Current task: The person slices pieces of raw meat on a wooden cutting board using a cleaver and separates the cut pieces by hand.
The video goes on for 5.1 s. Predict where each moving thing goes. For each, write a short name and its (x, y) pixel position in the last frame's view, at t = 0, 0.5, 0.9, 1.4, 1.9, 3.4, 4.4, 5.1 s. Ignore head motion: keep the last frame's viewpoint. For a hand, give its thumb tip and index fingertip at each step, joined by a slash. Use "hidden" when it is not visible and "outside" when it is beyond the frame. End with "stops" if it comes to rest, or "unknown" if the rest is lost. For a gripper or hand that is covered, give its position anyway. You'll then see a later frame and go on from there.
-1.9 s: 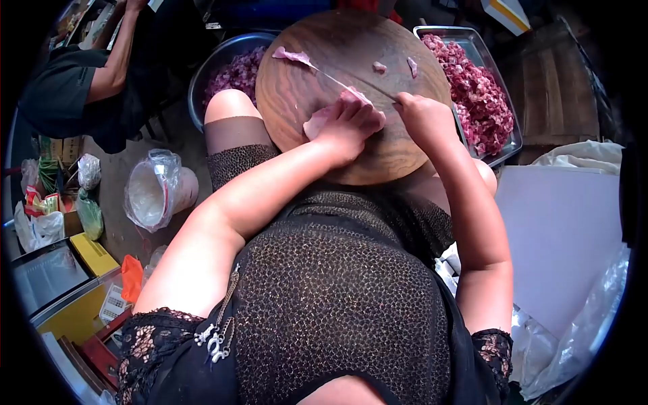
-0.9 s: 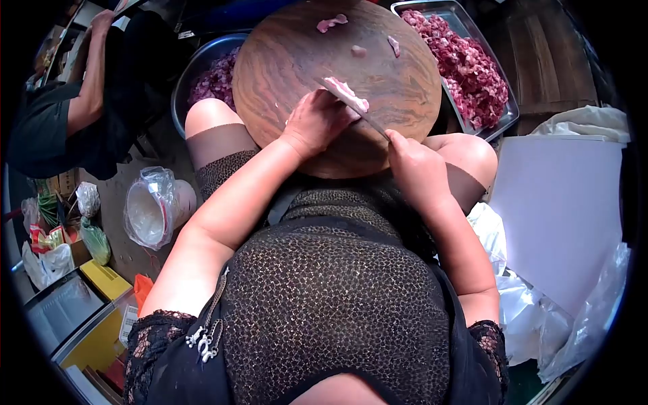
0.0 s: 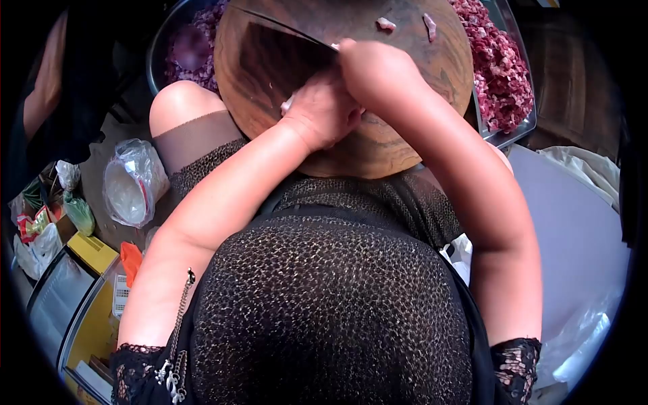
cleaver with wooden handle: (292, 40) (387, 88) (351, 54) (415, 81) (399, 82) (330, 62) (360, 81) (447, 75)
slab of fatty raw meat: (326, 105) (345, 93) (341, 91) (343, 92) (345, 93) (342, 83) (344, 95) (346, 100)
long strip of raw meat: hidden hidden hidden hidden hidden (406, 63) (406, 63) (418, 47)
left hand: (359, 103)/(367, 93) (357, 117)/(379, 103) (354, 114)/(379, 100) (353, 123)/(368, 103) (359, 115)/(372, 103) (349, 109)/(359, 93) (350, 119)/(370, 102) (348, 123)/(369, 94)
right hand: (359, 66)/(363, 64) (422, 140)/(432, 143) (397, 106)/(402, 106) (437, 127)/(445, 125) (427, 139)/(435, 142) (382, 104)/(391, 106) (404, 130)/(408, 130) (454, 125)/(457, 127)

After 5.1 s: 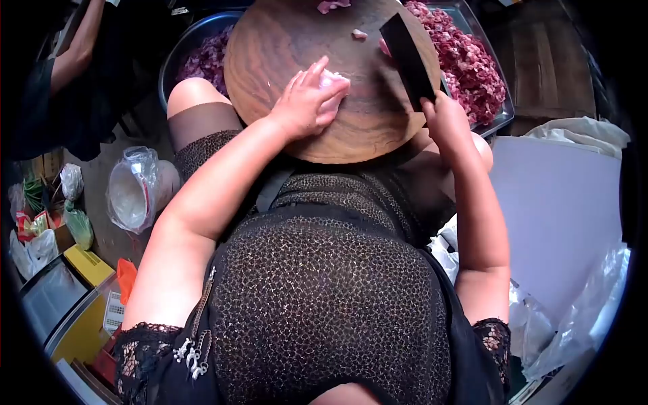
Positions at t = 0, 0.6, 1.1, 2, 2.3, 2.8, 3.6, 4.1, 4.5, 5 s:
cleaver with wooden handle: (409, 61) (344, 100) (269, 58) (356, 101) (323, 69) (379, 100) (340, 102) (276, 50) (340, 71) (287, 36)
slab of fatty raw meat: (329, 89) (321, 89) (317, 105) (325, 90) (327, 88) (328, 97) (322, 95) (325, 101) (325, 93) (329, 103)
long strip of raw meat: (386, 48) (402, 61) stops
left hand: (332, 110)/(347, 81) (328, 98)/(342, 84) (326, 95)/(330, 88) (330, 110)/(344, 95) (330, 109)/(341, 91) (327, 112)/(337, 95) (320, 106)/(331, 89) (328, 104)/(331, 97) (327, 112)/(334, 100) (329, 121)/(340, 101)
right hand: (422, 100)/(427, 104) (381, 129)/(385, 132) (327, 73)/(326, 70) (388, 133)/(397, 138) (368, 101)/(374, 103) (414, 127)/(424, 130) (379, 130)/(382, 134) (321, 73)/(328, 71) (378, 102)/(390, 104) (327, 60)/(326, 51)

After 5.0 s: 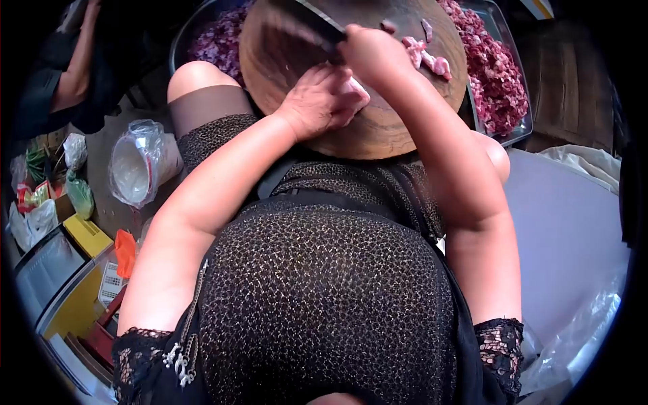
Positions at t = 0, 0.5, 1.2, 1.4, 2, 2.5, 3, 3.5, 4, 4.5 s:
cleaver with wooden handle: (312, 18) (360, 104) (300, 64) (292, 57) (281, 35) (369, 95) (344, 99) (306, 67) (392, 83) (346, 91)
slab of fatty raw meat: (350, 95) (340, 93) (331, 88) (336, 106) (338, 104) (332, 98) (335, 96) (338, 106) (344, 105) (345, 104)
curled fatty meat strip: hidden hidden hidden hidden hidden hidden hidden hidden (363, 84) (393, 63)
left hand: (348, 114)/(362, 95) (339, 112)/(345, 96) (336, 108)/(342, 93) (336, 111)/(344, 95) (335, 112)/(344, 98) (324, 109)/(333, 94) (324, 109)/(334, 95) (326, 109)/(335, 98) (326, 112)/(338, 100) (342, 121)/(350, 109)
right hand: (353, 49)/(353, 39) (396, 140)/(400, 135) (358, 96)/(360, 94) (350, 89)/(351, 87) (339, 63)/(341, 61) (405, 140)/(418, 144) (389, 132)/(399, 135) (359, 105)/(362, 102) (413, 132)/(422, 137) (386, 128)/(387, 128)

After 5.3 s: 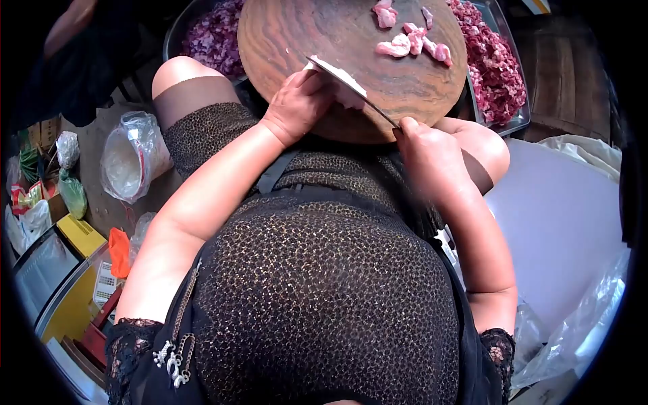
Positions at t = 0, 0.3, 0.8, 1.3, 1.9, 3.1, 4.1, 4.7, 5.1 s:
cleaver with wooden handle: (356, 94) (347, 78) (305, 52) (304, 55) (366, 82) (362, 95) (449, 51) stops
slab of fatty raw meat: (342, 89) (334, 81) (340, 89) (348, 95) (331, 94) (307, 75) (360, 79) (396, 84) (396, 84)
left hand: (333, 93)/(342, 82) (324, 93)/(335, 84) (324, 98)/(335, 88) (327, 97)/(339, 91) (308, 87)/(315, 74) (292, 67)/(290, 62) (322, 88)/(303, 90) (294, 48)/(285, 47) (356, 41)/(345, 32)
right hand: (400, 133)/(410, 135) (395, 114)/(406, 118) (357, 88)/(364, 89) (361, 89)/(365, 90) (405, 129)/(419, 131) (400, 128)/(413, 130) (444, 80)/(447, 96) (446, 86)/(449, 100) (445, 86)/(446, 100)

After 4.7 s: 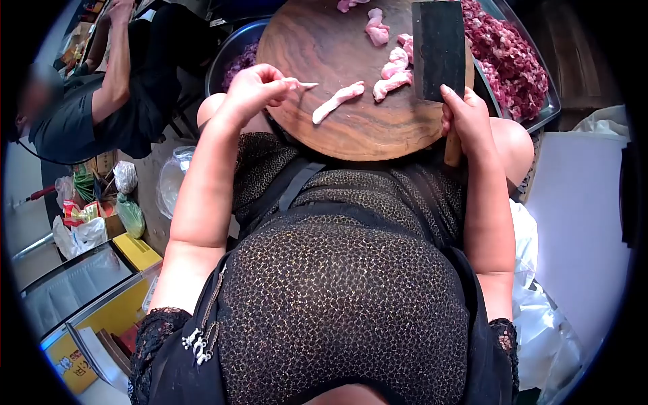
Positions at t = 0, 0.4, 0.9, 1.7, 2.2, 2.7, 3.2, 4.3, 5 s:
cleaver with wooden handle: (439, 55) (436, 54) (453, 48) (443, 49) (379, 77) (363, 81) (349, 93) (356, 81) (349, 62)
slab of fatty raw meat: (337, 101) (337, 101) (337, 101) (335, 103) (322, 103) (317, 101) (326, 77) (321, 83) (318, 94)
pale fatty meat strip: (392, 84) (392, 84) (399, 81) (337, 82) (346, 80) (337, 85) (343, 75) hidden (331, 80)
left hand: (292, 83)/(285, 84) (352, 65)/(344, 58) (390, 92)/(382, 81) (325, 97)/(320, 81) (341, 80)/(337, 73) (335, 81)/(335, 73) (341, 96)/(350, 82) (342, 90)/(345, 80) (331, 87)/(325, 70)
right hand: (442, 86)/(450, 100) (441, 86)/(447, 101) (451, 74)/(455, 87) (444, 81)/(452, 94) (399, 120)/(402, 128) (387, 131)/(393, 129) (380, 131)/(386, 131) (395, 113)/(401, 117) (386, 100)/(401, 100)

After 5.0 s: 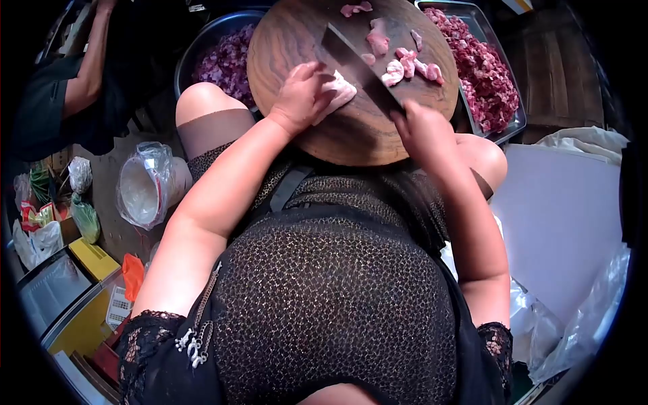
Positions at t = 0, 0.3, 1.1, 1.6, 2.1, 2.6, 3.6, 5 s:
cleaver with wooden handle: (362, 71) (361, 101) (355, 89) (298, 45) (349, 108) (326, 51) (336, 65) (438, 33)
slab of fatty raw meat: (336, 99) (342, 87) (334, 95) (329, 100) (323, 107) (315, 111) (315, 111) hidden
left hand: (334, 91)/(331, 74) (340, 99)/(343, 90) (332, 104)/(328, 86) (333, 102)/(334, 86) (325, 106)/(328, 100) (300, 90)/(303, 79) (280, 96)/(283, 82) (380, 84)/(372, 46)
right hand: (394, 112)/(405, 114) (403, 139)/(406, 142) (390, 128)/(400, 131) (345, 77)/(348, 78) (381, 144)/(391, 145) (348, 84)/(359, 81) (361, 100)/(372, 101) (447, 73)/(447, 83)

